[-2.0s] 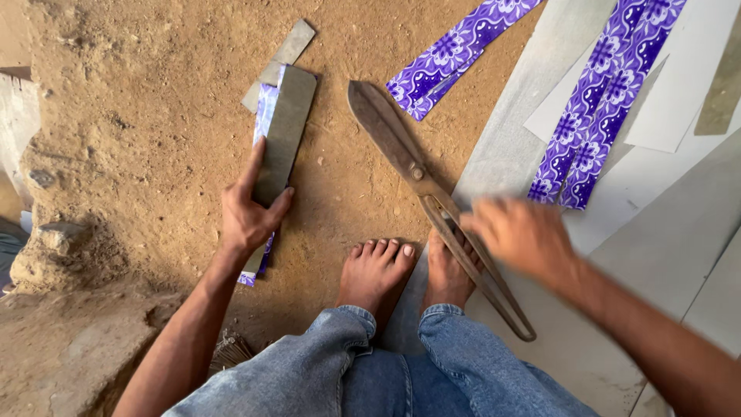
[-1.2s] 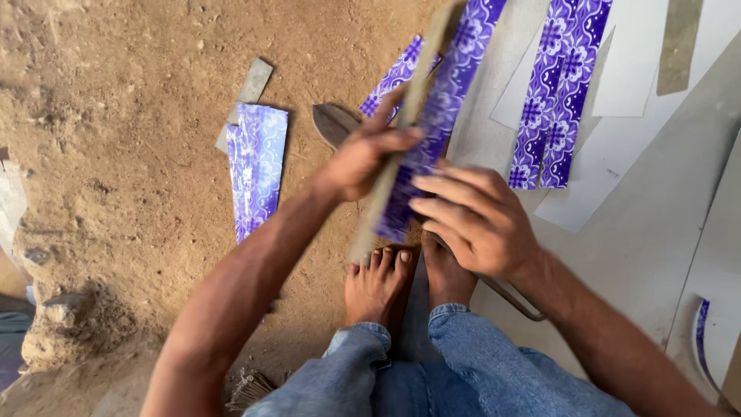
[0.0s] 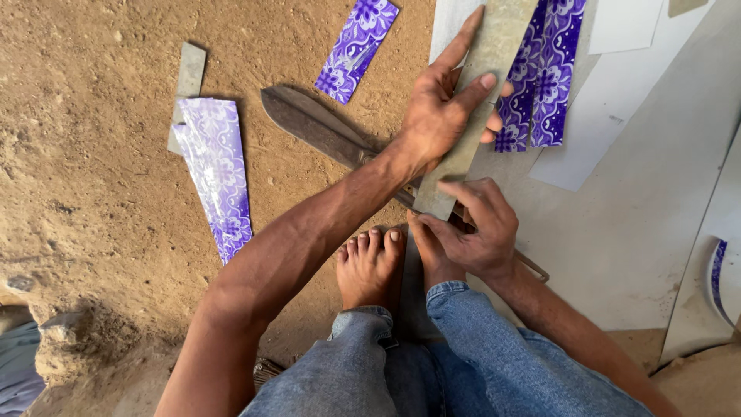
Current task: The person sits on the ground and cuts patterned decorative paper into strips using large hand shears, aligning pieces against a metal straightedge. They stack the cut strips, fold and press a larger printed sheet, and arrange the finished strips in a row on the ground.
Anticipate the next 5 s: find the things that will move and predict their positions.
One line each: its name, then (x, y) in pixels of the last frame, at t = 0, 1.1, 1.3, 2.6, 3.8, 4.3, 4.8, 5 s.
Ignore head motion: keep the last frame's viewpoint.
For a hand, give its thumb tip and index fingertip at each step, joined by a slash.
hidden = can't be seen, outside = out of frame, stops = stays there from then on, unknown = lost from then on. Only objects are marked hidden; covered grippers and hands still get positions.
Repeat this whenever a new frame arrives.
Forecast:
large metal shears: (365, 156) (424, 155) (420, 158) (361, 183) (361, 183) (361, 183) (393, 165) (416, 168)
long metal straightedge: (477, 98) (261, 177) (277, 181) (213, 166) (469, 79) (463, 91) (284, 89) (238, 135)
purple floral strip: hidden (311, 81) (276, 162) (226, 231) (165, 221) stops
purple floral strip: (557, 72) (557, 72) (557, 72) outside (434, 229) (468, 90) outside outside
left hand: (492, 84)/(477, 14) (253, 202)/(254, 151) (268, 205)/(271, 156) (233, 208)/(185, 178) (481, 99)/(446, 27) (471, 111)/(444, 42) (275, 120)/(279, 50) (226, 166)/(228, 102)
right hand: (423, 218)/(444, 184) (510, 254)/(515, 242) (509, 252)/(511, 224) (527, 102)/(577, 62) (417, 235)/(434, 200) (409, 247)/(423, 219) (499, 246)/(510, 212) (502, 259)/(514, 237)

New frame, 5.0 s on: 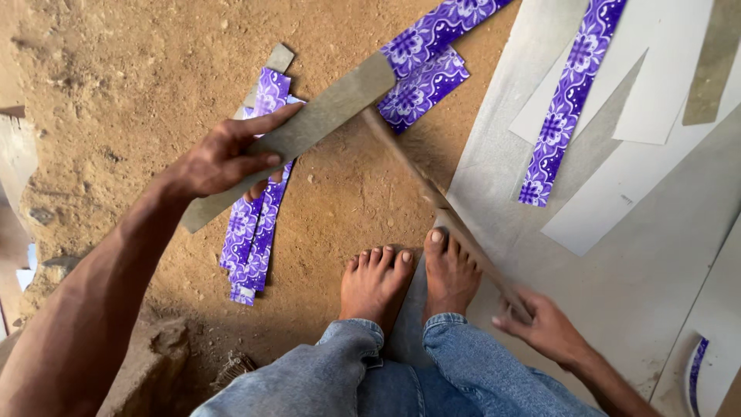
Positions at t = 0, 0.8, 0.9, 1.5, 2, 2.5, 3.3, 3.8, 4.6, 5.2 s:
large metal shears: (440, 206) (446, 195) (447, 196) (423, 203) (423, 203) (423, 203) (423, 203) (446, 208) (453, 205) (453, 208)
long metal straightedge: (295, 137) (305, 188) (305, 191) (268, 168) (251, 162) (487, 128) (491, 109) (278, 128) (306, 187) (311, 195)
purple floral strip: (423, 41) (422, 84) (423, 84) (476, 45) (483, 58) (521, 105) (440, 55) (384, 22) (386, 120) (309, 122)
left hand: (277, 160)/(296, 106) (289, 211)/(304, 164) (290, 215)/(303, 165) (279, 215)/(241, 165) (277, 203)/(236, 147) (506, 156)/(492, 83) (470, 140)/(484, 78) (258, 151)/(270, 106) (288, 211)/(302, 168) (294, 215)/(309, 174)
right hand: (498, 312)/(512, 295) (507, 297)/(512, 275) (499, 292)/(506, 284) (466, 223)/(475, 206) (418, 148)/(380, 148) (434, 271)/(465, 246) (450, 267)/(480, 226) (502, 315)/(506, 304) (507, 313)/(515, 281) (508, 310)/(514, 284)

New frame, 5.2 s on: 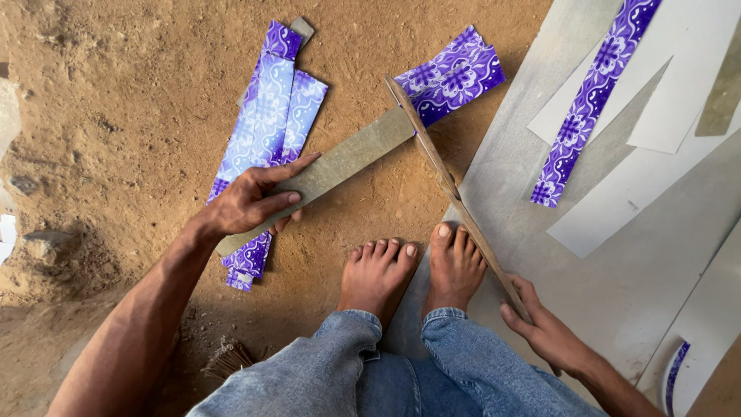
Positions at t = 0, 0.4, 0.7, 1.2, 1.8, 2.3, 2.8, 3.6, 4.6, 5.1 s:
large metal shears: (456, 202) (447, 204) (444, 198) (444, 198) (444, 198) (440, 204) (453, 204) (453, 202) (409, 164) (409, 164)
long metal straightedge: (317, 178) (265, 148) (269, 146) (386, 116) (509, 129) (478, 92) (288, 135) (320, 183) (274, 153) (330, 133)
purple floral strip: (322, 103) (258, 99) (247, 135) (246, 151) (246, 151) (246, 151) hidden hidden hidden hidden
purple floral strip: (592, 100) (592, 100) (592, 100) (563, 102) (518, 87) (508, 20) (427, 40) (481, 74) (527, 50) (515, 101)
left hand: (298, 198)/(316, 157) (279, 198)/(247, 135) (283, 196)/(244, 142) (391, 169)/(383, 96) (521, 164)/(498, 90) (455, 133)/(474, 52) (267, 158)/(290, 108) (295, 210)/(314, 165) (279, 204)/(246, 149) (342, 183)/(310, 114)
right hand: (502, 305)/(508, 280) (483, 302)/(505, 296) (551, 210)/(585, 194) (482, 223)/(476, 204) (436, 256)/(460, 228) (464, 273)/(494, 238) (506, 325)/(513, 305) (505, 311)/(510, 282) (469, 194)/(468, 164) (438, 225)/(430, 199)

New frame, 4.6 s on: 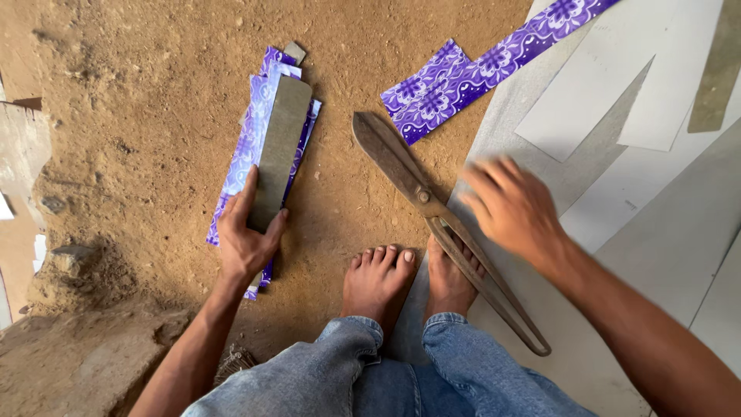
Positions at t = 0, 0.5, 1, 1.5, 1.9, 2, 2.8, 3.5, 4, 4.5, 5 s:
large metal shears: (433, 208) (433, 208) (433, 208) (433, 208) (433, 208) (433, 208) (457, 213) (450, 213) (438, 212) (433, 204) (435, 202)
long metal straightedge: (276, 168) (325, 146) (481, 127) (517, 148) (521, 140) (513, 118) (309, 192) (316, 198) (257, 163) (270, 152) (275, 161)
stack of purple patterned strips: (245, 162) (245, 162) (245, 162) (245, 162) (245, 162) (245, 162) (245, 162) (245, 162) (245, 162) (245, 162) (262, 175)
purple floral strip: (509, 58) (496, 107) (511, 118) (528, 92) (542, 68) (546, 62) (393, 127) hidden hidden hidden hidden
left hand: (282, 216)/(249, 165) (337, 193)/(307, 130) (487, 169)/(482, 81) (520, 173)/(515, 112) (510, 166)/(515, 109) (478, 150)/(513, 78) (282, 217)/(300, 176) (289, 221)/(307, 181) (271, 225)/(235, 176) (290, 208)/(234, 158) (300, 201)/(247, 163)
right hand: (463, 200)/(461, 170) (431, 230)/(421, 205) (446, 223)/(441, 217) (432, 261)/(457, 234) (432, 255)/(465, 222) (447, 264)/(478, 228) (504, 314)/(509, 284) (494, 312)/(498, 306) (481, 317)/(507, 314) (497, 246)/(506, 230) (480, 268)/(490, 251)

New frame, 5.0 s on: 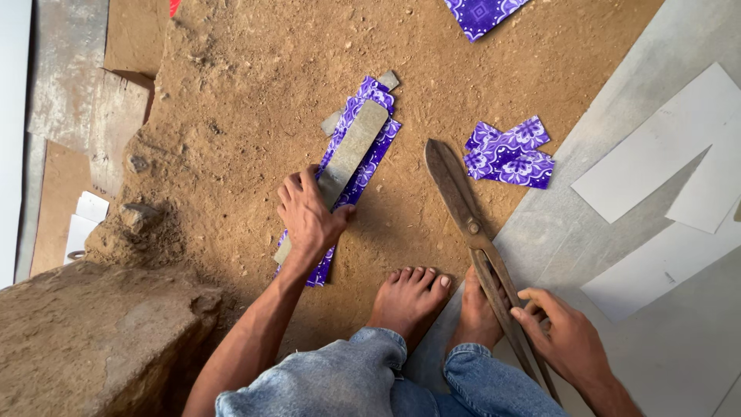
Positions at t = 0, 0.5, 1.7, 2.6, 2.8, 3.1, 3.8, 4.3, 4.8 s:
long metal straightedge: (339, 171) (343, 172) (361, 178) (388, 183) (392, 183) (385, 190) (343, 202) (385, 248) (405, 278)
stack of purple patterned strips: (347, 180) (351, 183) (354, 192) (385, 199) (391, 197) (393, 207) (463, 251) (440, 281) (443, 308)
left hand: (352, 212)/(315, 168) (359, 204)/(312, 170) (366, 206)/(338, 169) (377, 214)/(356, 163) (388, 217)/(358, 164) (382, 215)/(367, 177) (465, 282)/(459, 235) (444, 306)/(439, 225) (484, 324)/(457, 273)
right hand: (512, 310)/(523, 296) (514, 309)/(523, 295) (510, 301)/(522, 292) (506, 299)/(521, 293) (504, 295)/(521, 294) (501, 293)/(518, 291) (415, 256)/(414, 189) (389, 264)/(391, 214) (396, 267)/(415, 235)

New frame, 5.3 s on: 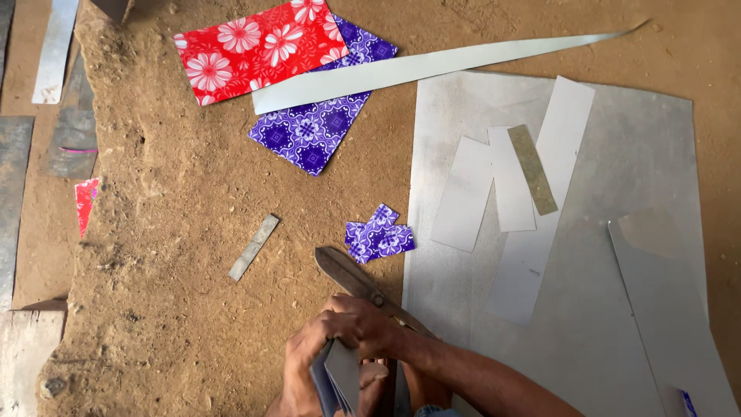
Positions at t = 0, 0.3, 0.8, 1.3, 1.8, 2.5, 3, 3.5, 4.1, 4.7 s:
long metal straightedge: (343, 373) (329, 373) (290, 280) (328, 307) (336, 320) (342, 320) (336, 325) (336, 324) (315, 318) (218, 313)
stack of purple patterned strips: (333, 376) (321, 379) (290, 280) (330, 309) (338, 322) (345, 322) (342, 324) (339, 324) (318, 319) (217, 337)
left hand: (377, 371)/(353, 343) (383, 380)/(351, 337) (318, 294)/(309, 257) (331, 295)/(320, 267) (335, 301)/(319, 272) (339, 304)/(329, 275) (333, 307)/(328, 279) (330, 301)/(328, 278) (306, 295)/(302, 276) (223, 335)/(204, 313)
right hand: (333, 360)/(326, 339) (329, 358)/(327, 341) (328, 338)/(334, 326) (342, 358)/(347, 340) (359, 360)/(342, 347) (368, 361)/(351, 348) (366, 359)/(359, 358) (363, 362)/(359, 358) (356, 361)/(341, 329) (375, 332)/(364, 327)

